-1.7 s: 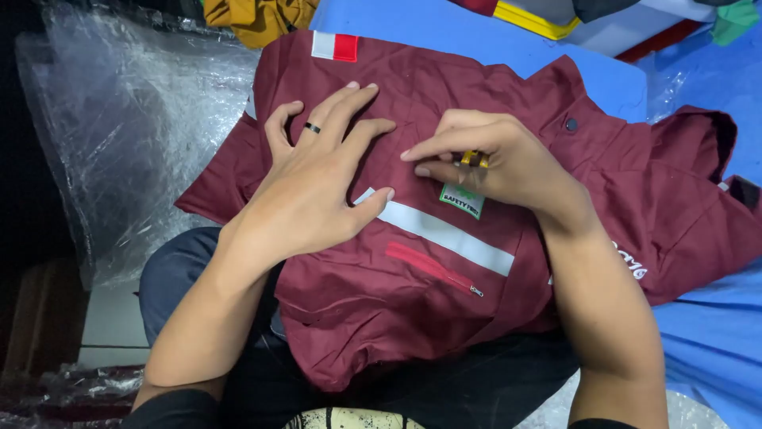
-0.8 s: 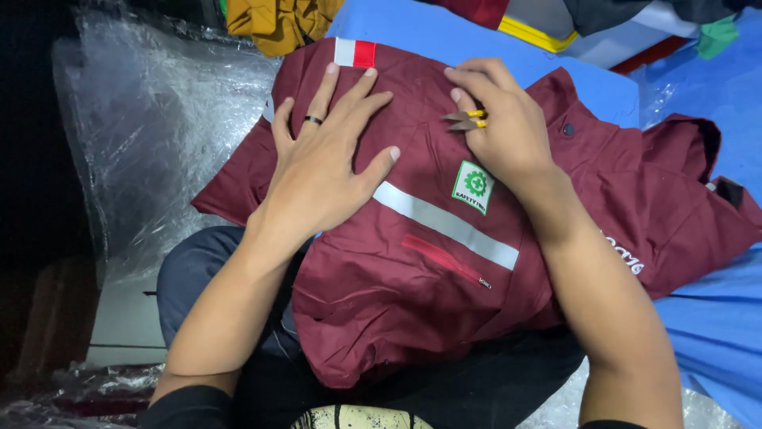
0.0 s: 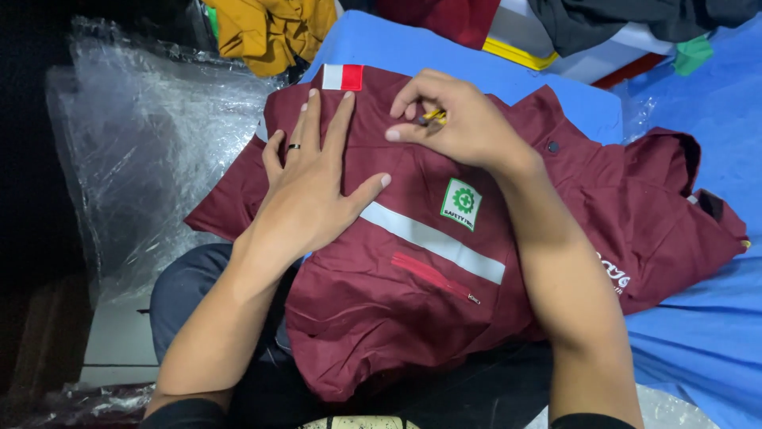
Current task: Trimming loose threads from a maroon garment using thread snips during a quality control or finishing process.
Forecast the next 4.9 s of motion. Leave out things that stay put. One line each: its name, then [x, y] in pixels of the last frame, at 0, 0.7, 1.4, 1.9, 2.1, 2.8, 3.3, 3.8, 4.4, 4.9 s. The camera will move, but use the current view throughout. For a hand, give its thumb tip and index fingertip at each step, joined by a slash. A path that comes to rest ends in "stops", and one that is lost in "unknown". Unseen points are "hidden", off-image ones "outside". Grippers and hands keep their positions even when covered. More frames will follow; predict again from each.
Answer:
maroon work shirt: [458, 238] [454, 243] [451, 241] [445, 234] [438, 233] [444, 257] [465, 272] [466, 265] [467, 265] [479, 277]
yellow thread snips: [433, 118] [461, 82] [432, 88] [433, 80] [434, 80] [547, 185] [508, 195] [513, 208] [548, 223] [625, 279]
left hand: [385, 175]/[351, 96] [388, 182]/[324, 91] [336, 134]/[308, 96] [310, 158]/[271, 167] [285, 130]/[249, 134] [349, 201]/[285, 240] [392, 224]/[373, 184] [369, 184]/[318, 136] [281, 102]/[270, 72] [358, 146]/[327, 70]
right hand: [388, 136]/[397, 119] [445, 51]/[426, 38] [445, 93]/[431, 83] [421, 67]/[451, 89] [425, 70]/[452, 92] [533, 176]/[557, 220] [512, 192]/[509, 190] [470, 202]/[508, 208] [519, 188]/[539, 228] [600, 225]/[602, 220]

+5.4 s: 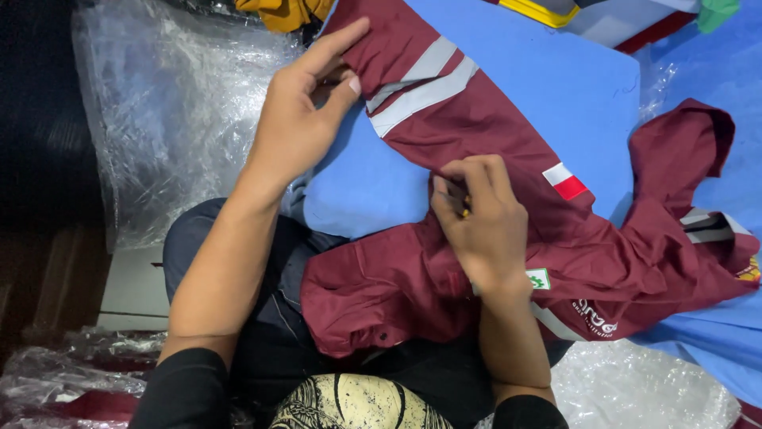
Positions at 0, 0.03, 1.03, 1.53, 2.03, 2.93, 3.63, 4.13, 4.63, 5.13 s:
maroon work shirt: [530, 214] [535, 214] [469, 212] [457, 227] [536, 223] [541, 224] [539, 224] [539, 226] [538, 225] [464, 224]
yellow thread snips: [464, 205] [467, 207] [507, 210] [501, 210] [475, 202] [470, 202] [468, 203] [468, 202] [474, 201] [501, 206]
left hand: [356, 79]/[366, 23] [359, 80]/[364, 17] [403, 116]/[416, 83] [420, 132]/[430, 111] [419, 133]/[421, 111] [398, 124]/[406, 129] [403, 130]/[401, 134] [399, 197]/[407, 204] [420, 156]/[402, 190] [392, 103]/[389, 125]
right hand: [442, 186]/[445, 177] [446, 189]/[446, 181] [480, 211]/[483, 208] [461, 182]/[473, 157] [440, 170]/[448, 165] [439, 171]/[444, 167] [438, 171]/[443, 169] [438, 171]/[443, 169] [443, 170]/[441, 171] [460, 181]/[465, 178]

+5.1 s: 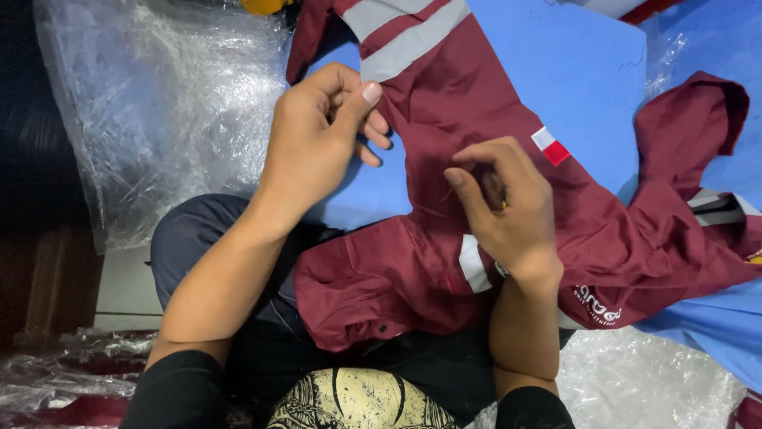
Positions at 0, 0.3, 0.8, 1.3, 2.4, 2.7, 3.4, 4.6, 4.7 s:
maroon work shirt: [458, 214] [538, 211] [538, 215] [538, 216] [541, 217] [539, 217] [539, 219] [465, 218] [463, 218]
yellow thread snips: [498, 194] [475, 198] [471, 190] [470, 187] [475, 186] [474, 186] [471, 185] [481, 182] [476, 178]
left hand: [376, 85]/[375, 110] [404, 114]/[394, 145] [415, 178]/[397, 201] [405, 175]/[415, 176] [380, 236]/[382, 241] [371, 207]/[365, 221] [407, 175]/[401, 180] [425, 151]/[406, 177] [426, 150]/[407, 173]
right hand: [453, 169]/[458, 165] [438, 165]/[439, 178] [445, 164]/[448, 179] [442, 163]/[445, 177] [443, 162]/[444, 177] [441, 162]/[445, 179] [437, 163]/[442, 178] [471, 182]/[451, 167] [466, 178]/[446, 166]

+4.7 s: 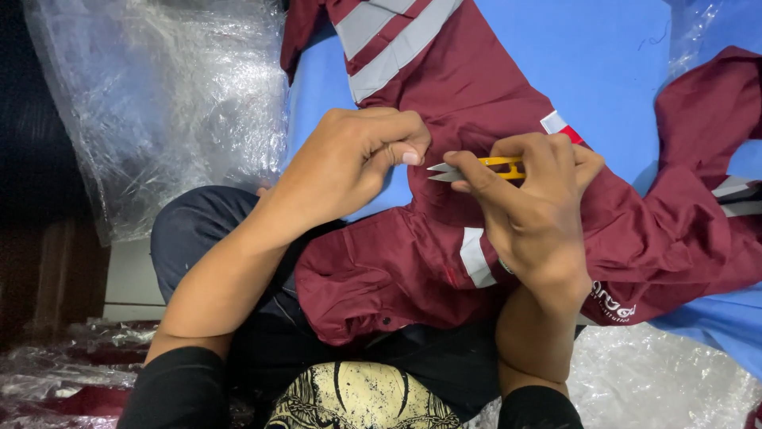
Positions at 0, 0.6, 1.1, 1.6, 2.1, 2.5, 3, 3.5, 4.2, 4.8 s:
maroon work shirt: [464, 212] [460, 213] [458, 213] [458, 221] [447, 218] [475, 175] [467, 252] [479, 271] [477, 264] [489, 246]
yellow thread snips: [479, 169] [468, 172] [467, 175] [471, 186] [484, 194] [458, 250] [538, 220] [523, 176] [512, 187] [631, 169]
left hand: [423, 141]/[404, 166] [403, 152]/[405, 172] [392, 159]/[405, 175] [376, 167]/[395, 191] [339, 115]/[341, 137] [367, 75]/[321, 95] [363, 122]/[365, 130] [447, 269]/[436, 230] [414, 179]/[414, 190] [403, 126]/[398, 139]
right hand: [469, 169]/[447, 157] [456, 169]/[437, 159] [457, 171]/[431, 165] [462, 182]/[438, 184] [425, 179]/[442, 157] [444, 243]/[437, 235] [489, 195]/[475, 170] [467, 149]/[490, 148] [444, 160]/[495, 107] [647, 119]/[651, 80]

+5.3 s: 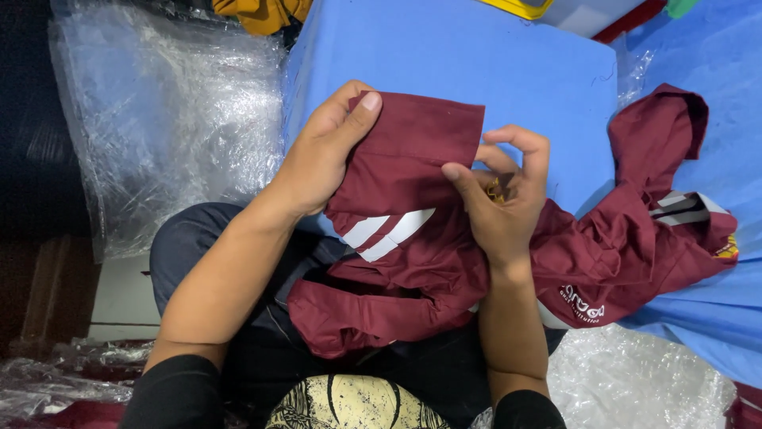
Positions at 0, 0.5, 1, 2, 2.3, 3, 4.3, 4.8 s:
maroon work shirt: [458, 256] [461, 255] [458, 258] [443, 258] [449, 259] [453, 253] [446, 259] [447, 252]
yellow thread snips: [494, 191] [494, 195] [490, 205] [474, 214] [486, 206] [491, 177] [473, 213] [486, 195]
left hand: [374, 97]/[382, 118] [428, 197]/[434, 142] [412, 144]/[419, 135] [430, 148]/[434, 142] [425, 150]/[435, 141] [421, 146]/[426, 133] [412, 153]/[411, 151] [425, 171]/[428, 173]
right hand: [449, 164]/[494, 148] [445, 166]/[457, 153] [450, 162]/[453, 159] [454, 162]/[458, 166] [470, 162]/[465, 167] [462, 160]/[485, 139] [434, 185]/[435, 185] [453, 157]/[445, 154]

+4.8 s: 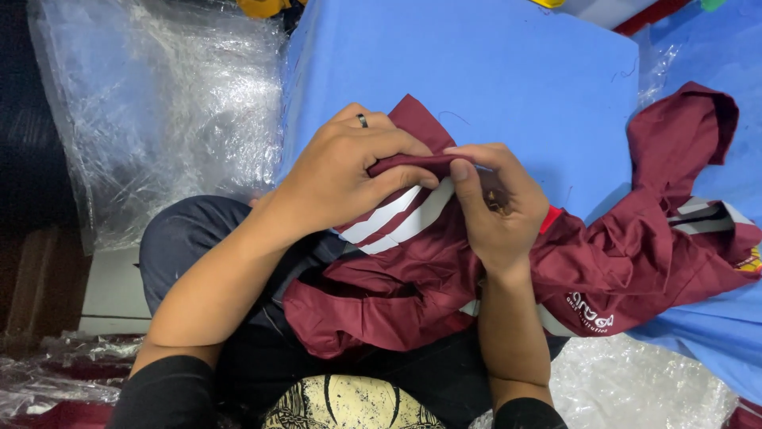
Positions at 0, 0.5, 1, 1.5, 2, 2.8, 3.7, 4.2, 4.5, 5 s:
maroon work shirt: [452, 262] [453, 260] [455, 257] [455, 256] [457, 251] [453, 254] [455, 257] [462, 259] [461, 259] [469, 260]
yellow thread snips: [497, 203] [484, 206] [500, 168] [464, 158] [481, 152] [475, 154] [474, 157] [504, 144] [484, 202] [514, 179]
left hand: [432, 175]/[434, 177] [429, 163]/[438, 151] [424, 157]/[423, 149] [423, 157]/[422, 152] [426, 159]/[425, 155] [426, 162]/[424, 156] [426, 164]/[425, 159] [426, 160]/[429, 151] stops
right hand: [462, 160]/[453, 156] [451, 167]/[443, 162] [490, 165]/[480, 126] [451, 164]/[486, 112] [495, 144]/[462, 133] [486, 145]/[450, 133] [481, 150]/[448, 139] [508, 149]/[493, 118] [437, 172]/[452, 154] [485, 144]/[471, 142]

